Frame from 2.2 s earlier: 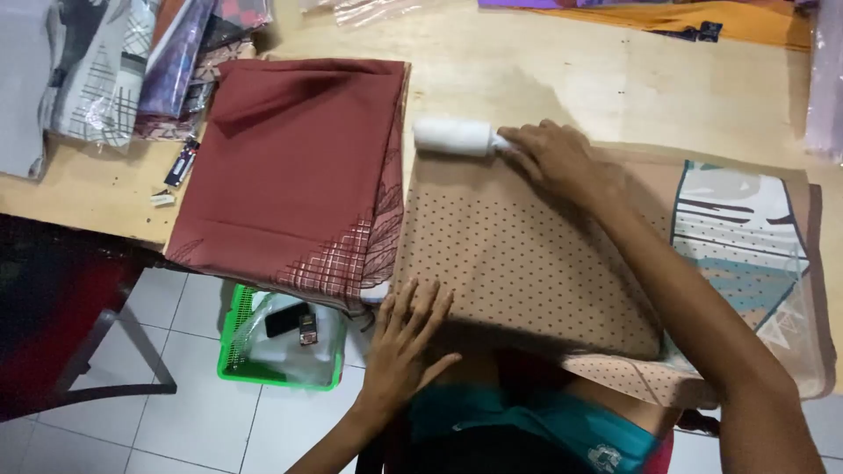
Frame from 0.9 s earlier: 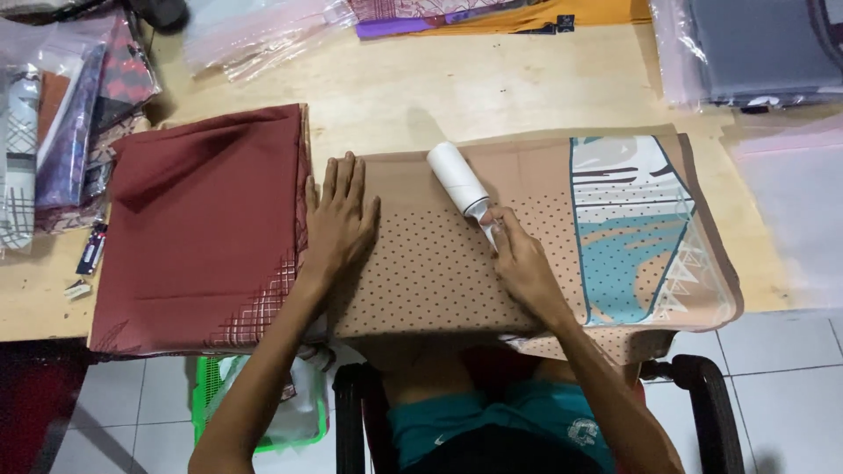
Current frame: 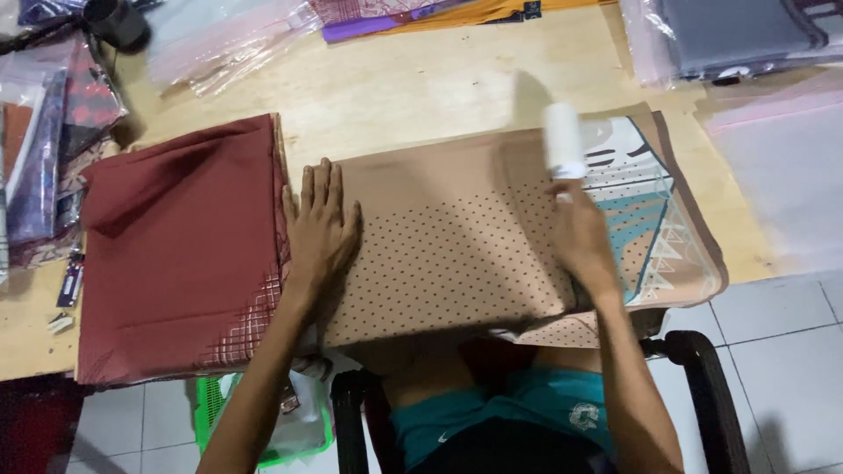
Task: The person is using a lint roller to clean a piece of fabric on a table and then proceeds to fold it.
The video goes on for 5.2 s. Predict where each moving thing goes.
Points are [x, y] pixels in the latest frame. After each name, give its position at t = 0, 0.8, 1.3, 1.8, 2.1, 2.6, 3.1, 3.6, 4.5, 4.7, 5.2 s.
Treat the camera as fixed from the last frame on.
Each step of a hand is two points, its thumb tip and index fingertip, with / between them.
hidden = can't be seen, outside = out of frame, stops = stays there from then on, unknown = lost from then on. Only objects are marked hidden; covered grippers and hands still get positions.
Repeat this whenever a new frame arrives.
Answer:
white lint roller: [566, 161] [605, 260] [624, 273] [764, 248] [615, 180] [640, 152] [714, 138] [625, 150] [726, 236] [737, 262] [708, 263]
left hand: [356, 205]/[338, 166] [448, 284]/[435, 223] [449, 282]/[436, 223] [447, 282]/[437, 222] [468, 247]/[455, 200] [513, 205]/[501, 147] [509, 203]/[499, 146] [506, 204]/[498, 146] [505, 208]/[495, 145] stops
right hand: [562, 210]/[546, 197] [599, 329]/[595, 304] [637, 375]/[616, 338] [746, 310]/[722, 300] [615, 241]/[632, 219] [638, 200]/[646, 180] [694, 195]/[717, 173] [632, 202]/[637, 179] [724, 293]/[735, 277] [712, 329]/[741, 309] [696, 320]/[715, 303]

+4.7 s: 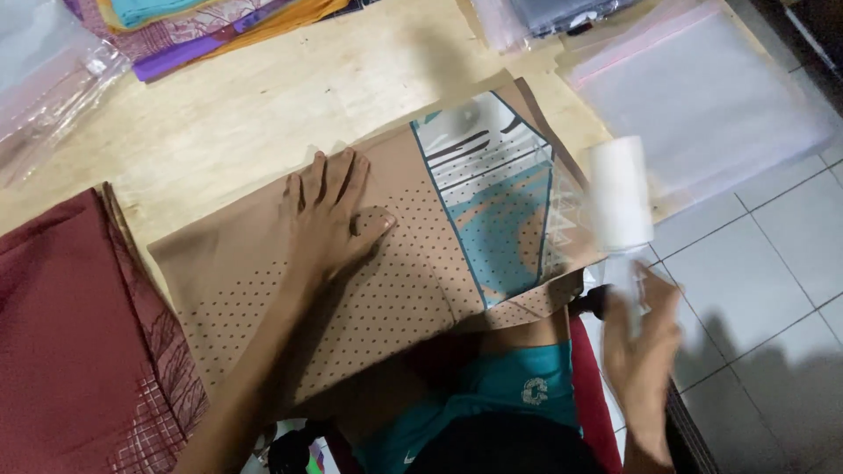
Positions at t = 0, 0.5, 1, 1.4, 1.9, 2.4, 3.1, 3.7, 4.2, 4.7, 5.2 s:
white lint roller: [623, 221] [601, 224] [480, 297] [385, 310] [282, 327] [206, 209] [179, 208] [277, 401] [497, 270] [432, 308] [605, 218]
left hand: [392, 224]/[364, 160] [395, 223]/[369, 160] [394, 220]/[362, 152] [240, 215]/[234, 193] [315, 433]/[279, 390] [309, 443]/[282, 392] [326, 438]/[297, 392] [273, 415]/[236, 390] [281, 417]/[232, 391] [358, 342]/[308, 288] [362, 342]/[307, 286]
right hand: [615, 294]/[636, 267] [603, 285]/[616, 262] [514, 355]/[513, 324] [433, 343]/[426, 311] [325, 317]/[300, 299] [249, 209]/[243, 188] [223, 205]/[216, 190] [301, 469]/outside [508, 331]/[495, 337] [462, 370]/[446, 380] [624, 273]/[608, 278]

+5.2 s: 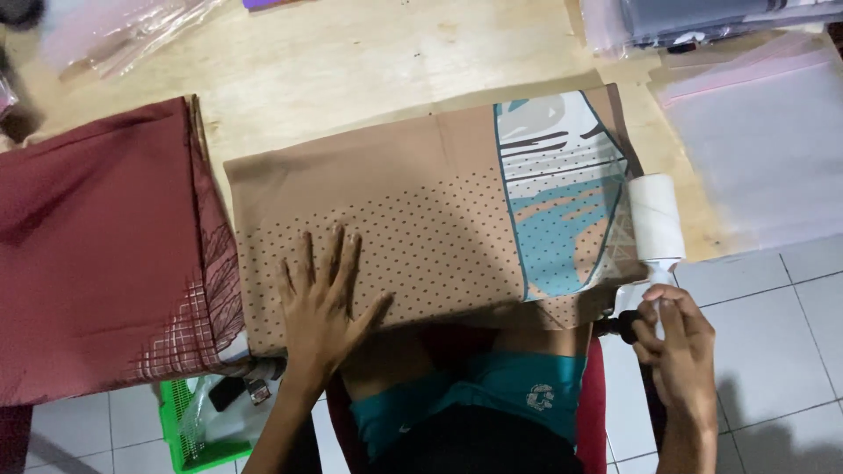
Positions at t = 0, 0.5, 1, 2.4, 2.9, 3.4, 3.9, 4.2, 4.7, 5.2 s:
white lint roller: [659, 240] [572, 266] [776, 257] [448, 194] [323, 314] [404, 170] [425, 5] [428, 3] [428, 25] [428, 25]
tan polka-dot patterned scarf: [439, 221] [439, 221] [439, 221] [439, 221] [439, 221] [439, 221] [442, 218] [437, 215] [447, 235] [482, 262]
left hand: [392, 297]/[355, 231] [397, 299]/[358, 231] [396, 299]/[358, 231] [326, 154]/[334, 138] [314, 196]/[321, 155] [288, 159]/[275, 131] [280, 156]/[266, 162] [275, 152]/[260, 152] [265, 171]/[271, 176] [355, 247]/[354, 254]
right hand: [664, 298]/[646, 299] [586, 330]/[559, 335] [716, 325]/[706, 315] [508, 237]/[505, 197] [408, 317]/[391, 302] [480, 205]/[456, 163] [466, 38]/[457, 10] [477, 77]/[477, 26] [490, 145]/[500, 118] [376, 405]/[405, 323]

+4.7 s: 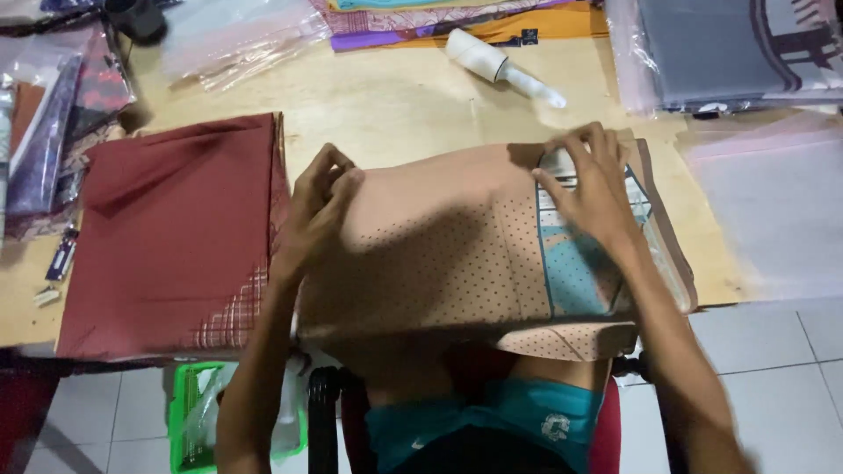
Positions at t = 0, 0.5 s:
tan polka-dot patterned scarf: [490, 248] [526, 266]
left hand: [351, 173]/[352, 178] [446, 223]/[442, 229]
right hand: [533, 176]/[544, 154] [412, 393]/[447, 321]

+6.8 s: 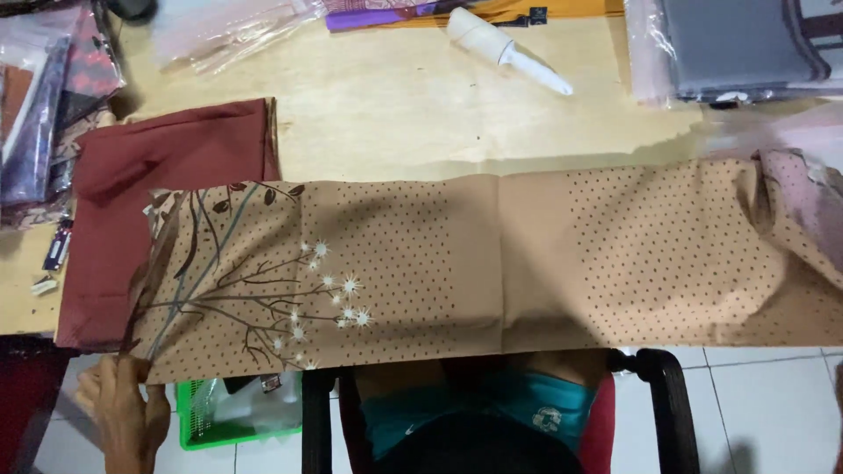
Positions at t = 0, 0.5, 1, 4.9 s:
tan polka-dot patterned scarf: [494, 266] [489, 256] [498, 264] [598, 234]
left hand: [156, 382]/[145, 377] [174, 346]/[152, 326] [230, 203]/[221, 181] [296, 156]/[295, 154]

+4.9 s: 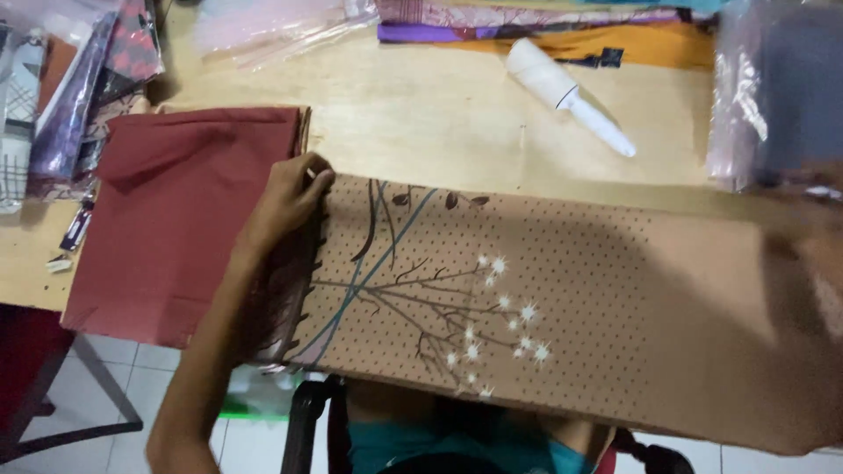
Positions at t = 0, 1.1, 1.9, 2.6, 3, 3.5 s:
tan polka-dot patterned scarf: [645, 316] [636, 322] [662, 329] [657, 324] stops
left hand: [332, 174]/[331, 171] [321, 158]/[324, 164] [328, 147]/[333, 148] [404, 287]/[393, 226] [407, 219]/[390, 166] [434, 321]/[432, 256]
right hand: [768, 200]/[780, 164] [382, 373]/[364, 339] [379, 377]/[363, 344] [432, 322]/[452, 263] [418, 273]/[435, 214] [485, 316]/[513, 246]

